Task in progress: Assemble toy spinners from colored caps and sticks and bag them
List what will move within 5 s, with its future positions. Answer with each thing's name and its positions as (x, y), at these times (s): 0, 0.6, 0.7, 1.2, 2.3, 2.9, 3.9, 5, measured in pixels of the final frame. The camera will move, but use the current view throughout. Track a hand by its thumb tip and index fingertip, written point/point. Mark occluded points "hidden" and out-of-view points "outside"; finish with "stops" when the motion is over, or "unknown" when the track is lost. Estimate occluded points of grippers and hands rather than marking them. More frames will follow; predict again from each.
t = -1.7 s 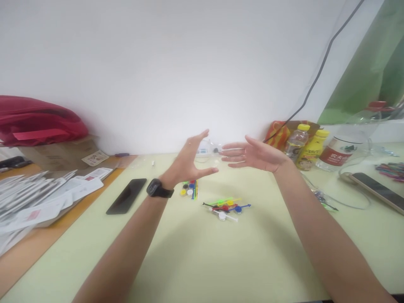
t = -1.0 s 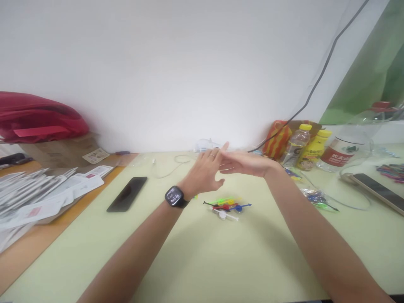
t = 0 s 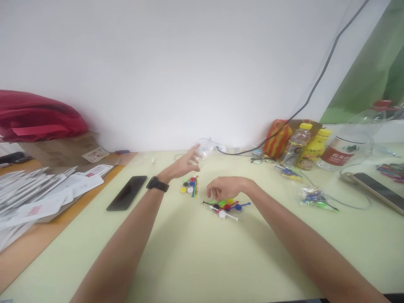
clear plastic bag: (202, 151) (197, 161) (196, 162) (207, 171) (213, 173) (208, 172) (205, 170) (217, 174)
green spinner arrow: (222, 202) (228, 178) (229, 173) (231, 144) (220, 169) (200, 181) (196, 179) (207, 185)
yellow spinner arrow: (230, 201) (230, 201) (230, 201) (230, 201) (230, 201) (230, 201) (239, 160) (226, 169)
left hand: (200, 169)/(202, 145) (192, 160)/(208, 152) (191, 160)/(209, 154) (207, 186)/(219, 169) (214, 183)/(226, 167) (210, 178)/(221, 167) (206, 173)/(216, 165) (218, 182)/(230, 169)
right hand: (222, 201)/(211, 201) (225, 176)/(218, 175) (227, 166)/(225, 166) (243, 144)/(246, 144) (230, 163)/(230, 162) (237, 170)/(237, 172) (242, 161)/(240, 162) (230, 164)/(230, 165)

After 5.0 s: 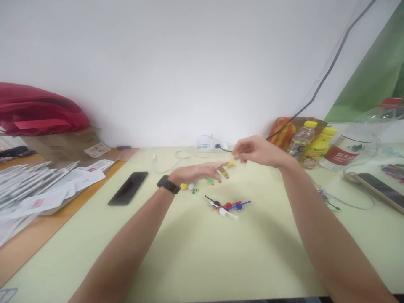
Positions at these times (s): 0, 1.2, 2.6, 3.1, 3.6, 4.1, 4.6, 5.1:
clear plastic bag: (221, 170) (223, 166) (202, 147) (212, 156) (214, 158) (224, 167) stops
green spinner arrow: (211, 180) (212, 178) (200, 159) (205, 163) (211, 167) (217, 171) stops
yellow spinner arrow: (230, 165) (221, 170) (199, 155) (203, 157) (209, 162) (218, 167) stops
black spinner arrow: (217, 203) (217, 203) (217, 203) (217, 195) (235, 145) (239, 150) (244, 148) (232, 161)
left hand: (222, 178)/(234, 165) (225, 175)/(236, 169) (202, 146)/(205, 152) (215, 161)/(212, 160) (218, 171)/(216, 166) (226, 179)/(223, 173) (227, 180)/(222, 173) (231, 179)/(225, 172)
right hand: (235, 159)/(234, 160) (228, 165)/(229, 164) (220, 187)/(219, 189) (212, 192)/(210, 193) (242, 139)/(242, 137) (237, 142)/(239, 143) (249, 138)/(247, 139) (238, 153)/(235, 156)

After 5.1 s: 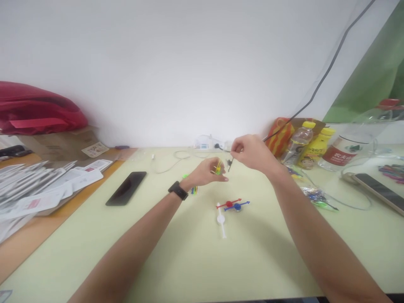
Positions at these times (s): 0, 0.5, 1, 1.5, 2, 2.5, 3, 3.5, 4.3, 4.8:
clear plastic bag: (224, 167) (225, 170) (214, 159) (213, 154) (224, 169) (225, 167) (227, 169) (228, 168) (211, 151) (209, 152)
yellow spinner arrow: (218, 168) (219, 169) (207, 163) (206, 160) (216, 169) (217, 169) (218, 169) (223, 170) (208, 159) (212, 165)
black spinner arrow: (230, 162) (229, 175) (220, 166) (213, 158) (223, 176) (224, 175) (225, 175) (229, 176) (212, 160) hidden
red spinner arrow: (229, 204) (229, 204) (229, 204) (229, 188) (240, 142) (237, 156) (238, 157) (237, 162) (222, 162) (216, 162)
left hand: (229, 180)/(223, 173) (230, 181)/(230, 170) (216, 157)/(217, 159) (221, 165)/(218, 162) (228, 182)/(226, 176) (230, 182)/(227, 176) (231, 180)/(231, 171) (232, 180)/(234, 164) (222, 166)/(221, 155) (217, 156)/(214, 155)
right hand: (236, 154)/(233, 157) (228, 151)/(235, 162) (229, 190)/(226, 192) (229, 186)/(227, 189) (243, 138)/(245, 140) (243, 154)/(240, 156) (244, 151)/(239, 150) (244, 152)/(238, 154) (241, 141)/(238, 144) (238, 212)/(230, 211)

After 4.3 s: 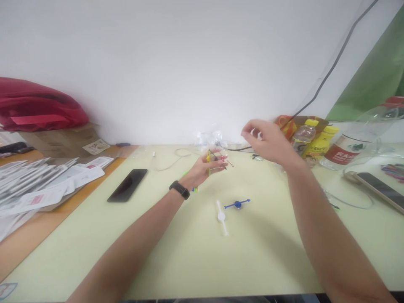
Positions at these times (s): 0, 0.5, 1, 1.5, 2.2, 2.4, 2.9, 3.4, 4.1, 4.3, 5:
clear plastic bag: (213, 148) (210, 149) (221, 165) (228, 170) (227, 162) (217, 155) (219, 154) (229, 172) (232, 176) stops
yellow spinner arrow: (209, 157) (213, 162) (216, 167) (225, 175) hidden hidden hidden (228, 171) hidden hidden (231, 181)
black spinner arrow: (213, 157) hidden hidden hidden hidden hidden hidden hidden hidden hidden (236, 184)
red spinner arrow: (224, 159) (217, 160) (227, 172) (234, 178) (234, 167) (222, 159) (228, 167) (235, 177) (240, 181) stops
blue spinner arrow: (237, 204) (244, 202) (233, 146) (237, 149) (222, 165) (214, 161) (217, 161) hidden hidden hidden hidden
white spinner arrow: (221, 216) (221, 216) (221, 216) (221, 216) (221, 216) (221, 216) (221, 192) (239, 146) (235, 155) stops
left hand: (223, 164)/(223, 152) (219, 153)/(216, 152) (230, 176)/(228, 168) (237, 186)/(237, 176) (235, 170)/(235, 163) (228, 163)/(225, 157) (230, 167)/(229, 165) (236, 178)/(233, 179) (238, 184)/(237, 180) (238, 184)/(236, 175) (237, 191)/(238, 170)
right hand: (244, 138)/(240, 141) (240, 210)/(231, 209) (244, 143)/(241, 141) (241, 146)/(238, 146) (234, 143)/(232, 147) (226, 192)/(234, 193) (230, 194)/(233, 196) (249, 146)/(243, 145) (240, 153)/(242, 156) (238, 153)/(242, 154) (238, 155)/(239, 154)

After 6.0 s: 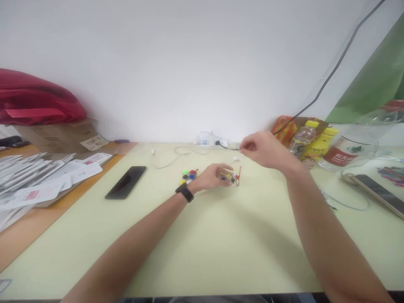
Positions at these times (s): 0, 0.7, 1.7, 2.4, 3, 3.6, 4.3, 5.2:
clear plastic bag: (231, 173) (232, 174) (232, 175) (228, 189) (227, 203) (224, 207) (225, 208) (227, 202)
green spinner arrow: hidden hidden hidden (222, 197) (220, 206) (218, 216) (218, 214) (221, 211)
yellow spinner arrow: (228, 177) (229, 178) (230, 174) hidden hidden hidden hidden (225, 205)
black spinner arrow: (233, 179) (235, 180) hidden (233, 195) (230, 211) (228, 216) (227, 217) (231, 211)
red spinner arrow: (238, 177) (239, 178) (239, 177) (236, 192) (234, 207) (234, 214) (234, 212) (236, 210)
blue spinner arrow: (223, 178) hidden hidden (220, 194) (217, 202) (214, 210) (216, 208) (217, 205)
white spinner arrow: (236, 158) (238, 164) (237, 174) (235, 186) (235, 196) (234, 207) (234, 208) (236, 202)
left hand: (235, 186)/(235, 171) (236, 188)/(236, 172) (236, 186)/(237, 172) (235, 190)/(238, 182) (238, 202)/(240, 197) (227, 186)/(227, 189) (227, 187)/(226, 190) (220, 183)/(220, 181)
right hand: (246, 152)/(241, 154) (247, 158)/(242, 157) (249, 166)/(243, 171) (239, 176)/(235, 165) (236, 187)/(240, 190) (234, 188)/(232, 184) (236, 191)/(232, 183) (239, 182)/(236, 181)

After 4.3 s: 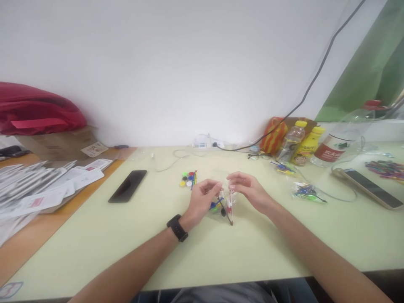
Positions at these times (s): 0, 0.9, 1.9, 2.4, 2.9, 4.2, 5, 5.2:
green spinner arrow: (216, 210) (219, 206) (217, 210) (218, 213) (222, 218) (216, 214) stops
yellow spinner arrow: hidden (222, 201) (221, 205) (221, 208) (225, 211) (220, 207) stops
black spinner arrow: (223, 211) (227, 206) (226, 209) (226, 212) (231, 217) (226, 213) (223, 208) (226, 210)
blue spinner arrow: (213, 205) (215, 202) (214, 205) (214, 208) (218, 213) (213, 209) (212, 204) (214, 206)
left hand: (222, 184)/(223, 188) (217, 181)/(217, 179) (217, 180)/(218, 176) (218, 181)/(219, 183) (221, 185)/(222, 187) (217, 187)/(218, 187) (212, 183)/(215, 181) (217, 186)/(216, 184)
right hand: (231, 188)/(228, 181) (234, 179)/(231, 180) (234, 184)/(231, 181) (233, 185)/(231, 181) (228, 186)/(229, 193) (233, 188)/(231, 189) (235, 185)/(233, 183) (236, 183)/(234, 185)

